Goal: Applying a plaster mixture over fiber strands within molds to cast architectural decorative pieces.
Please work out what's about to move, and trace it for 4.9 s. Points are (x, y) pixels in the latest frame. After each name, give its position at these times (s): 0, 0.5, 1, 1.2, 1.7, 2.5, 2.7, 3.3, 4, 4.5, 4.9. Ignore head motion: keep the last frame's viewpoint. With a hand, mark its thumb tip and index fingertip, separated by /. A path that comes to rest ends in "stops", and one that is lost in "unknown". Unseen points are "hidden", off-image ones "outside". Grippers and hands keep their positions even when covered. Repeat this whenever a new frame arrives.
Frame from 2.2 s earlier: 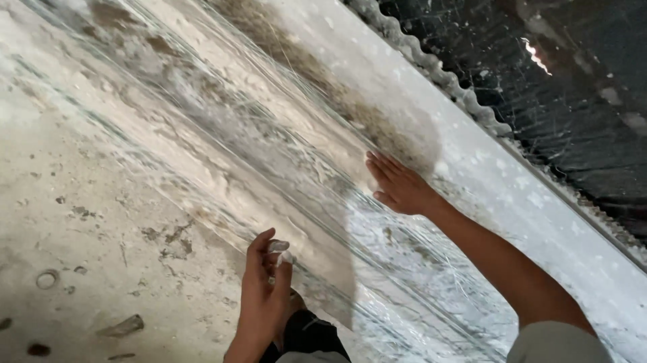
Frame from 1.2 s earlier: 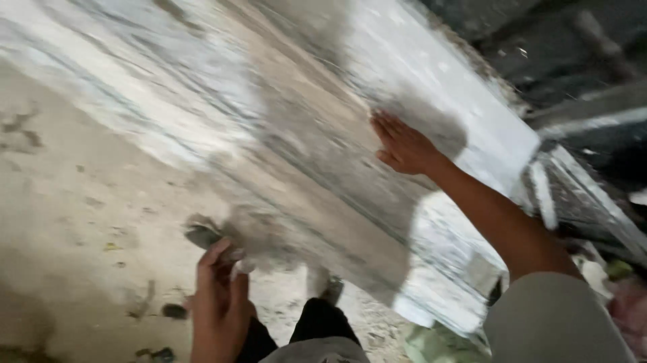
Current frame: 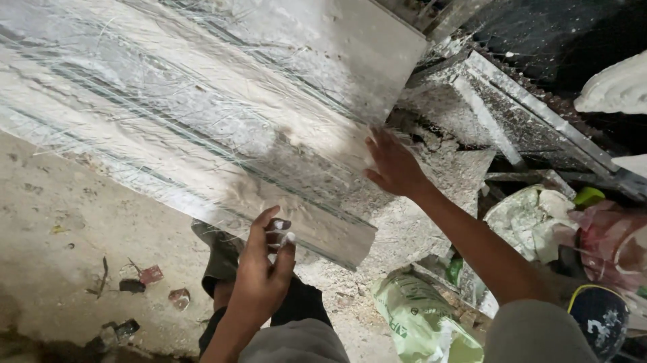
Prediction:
left hand: (290, 243)/(277, 210) (275, 245)/(260, 214) (230, 218)/(213, 188) (168, 189)/(151, 160) outside outside outside outside outside outside outside
right hand: (363, 170)/(368, 137) (347, 168)/(343, 133) (262, 120)/(254, 80) (202, 75)/(190, 29) outside outside outside outside outside outside outside

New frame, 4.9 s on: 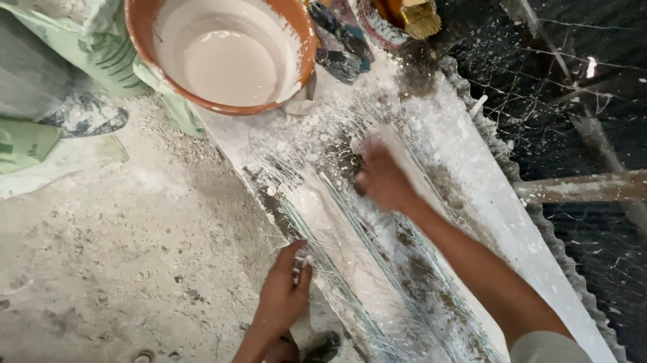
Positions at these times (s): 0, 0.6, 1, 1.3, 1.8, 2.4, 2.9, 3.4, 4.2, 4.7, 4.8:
left hand: (309, 266)/(305, 243) (292, 278)/(286, 254) (309, 306)/(300, 279) (333, 343)/(323, 315) outside outside outside outside outside outside outside
right hand: (356, 177)/(365, 141) (307, 222)/(312, 184) (305, 222)/(313, 183) (335, 266)/(341, 225) outside/(416, 337) outside outside outside outside outside outside

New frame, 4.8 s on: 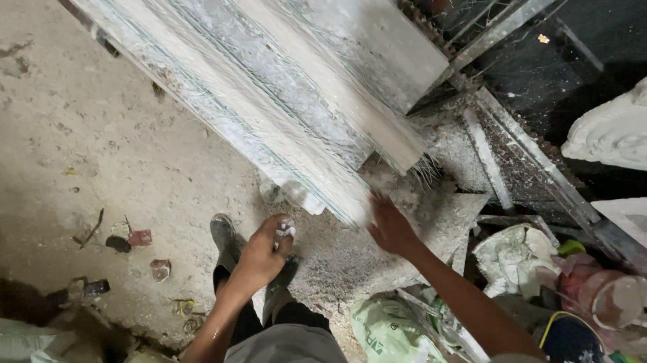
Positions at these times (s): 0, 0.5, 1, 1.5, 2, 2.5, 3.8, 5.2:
left hand: (288, 237)/(287, 216) (270, 251)/(267, 228) (256, 242)/(250, 220) (262, 211)/(259, 191) (139, 123)/(138, 112) outside outside outside
right hand: (367, 223)/(371, 196) (324, 201)/(328, 171) (297, 168)/(295, 138) (280, 152)/(281, 120) (184, 51)/(180, 13) outside outside outside

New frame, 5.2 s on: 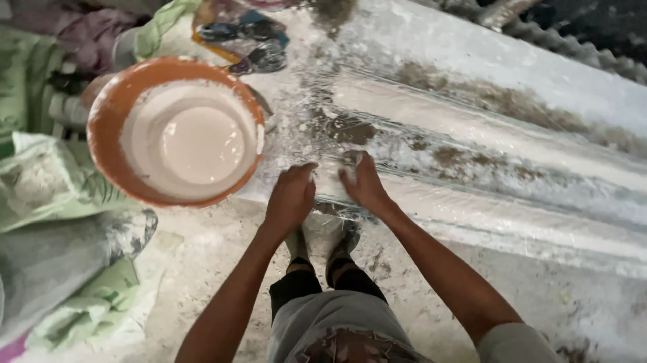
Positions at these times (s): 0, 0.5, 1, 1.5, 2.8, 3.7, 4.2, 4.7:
white fiber strands: (455, 207) (460, 210) (468, 208) (471, 210) (494, 204) (593, 230) outside outside
left hand: (310, 186)/(314, 163) (305, 169)/(312, 158) (312, 174)/(314, 169) (302, 151)/(325, 154) (477, 190)/(488, 188) (586, 218)/(595, 214) (634, 225)/(638, 222) outside
right hand: (340, 171)/(356, 154) (318, 194)/(334, 168) (320, 181)/(335, 157) (397, 201)/(422, 188) (510, 226)/(533, 218) (613, 239)/(636, 236) outside outside

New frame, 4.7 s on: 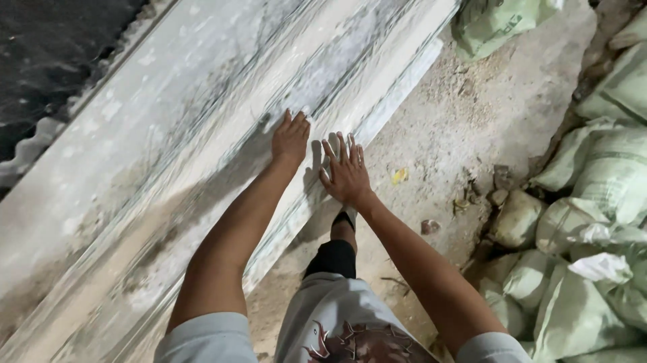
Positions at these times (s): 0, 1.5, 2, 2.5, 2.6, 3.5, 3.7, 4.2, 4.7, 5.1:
white fiber strands: (318, 146) (391, 125) (391, 125) (391, 127) (392, 120) (390, 113) (379, 122) (384, 116) (383, 119) (378, 125)
left hand: (303, 139)/(308, 123) outside outside (490, 23)/outside (486, 18)/outside (461, 27)/(454, 26) (437, 49)/(429, 60) (479, 26)/(459, 20) (491, 35)/(478, 23) (471, 56)/(452, 57)
right hand: (320, 170)/(325, 138) outside outside (459, 3)/(455, 15) outside/(463, 14) (474, 16)/(458, 10) (470, 16)/(454, 7) (460, 12)/outside (455, 22)/(450, 11) (464, 12)/(454, 3)

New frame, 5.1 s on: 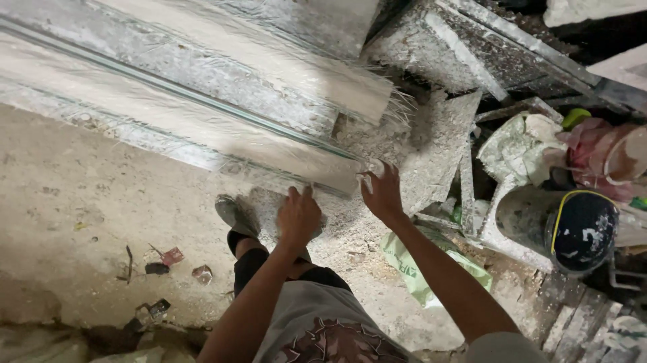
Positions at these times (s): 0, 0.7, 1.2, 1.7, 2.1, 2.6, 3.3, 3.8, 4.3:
white fiber strands: (187, 121) (196, 122) (191, 117) (142, 87) (106, 74) (4, 35) outside outside outside
left hand: (315, 204)/(312, 188) (282, 193)/(273, 180) (228, 166)/(216, 151) (146, 122)/(134, 111) (76, 89)/(61, 78) outside outside outside outside
right hand: (360, 184)/(366, 171) (286, 178)/(270, 150) (219, 145)/(202, 118) (141, 104)/(114, 70) (61, 71)/(29, 35) outside outside outside outside

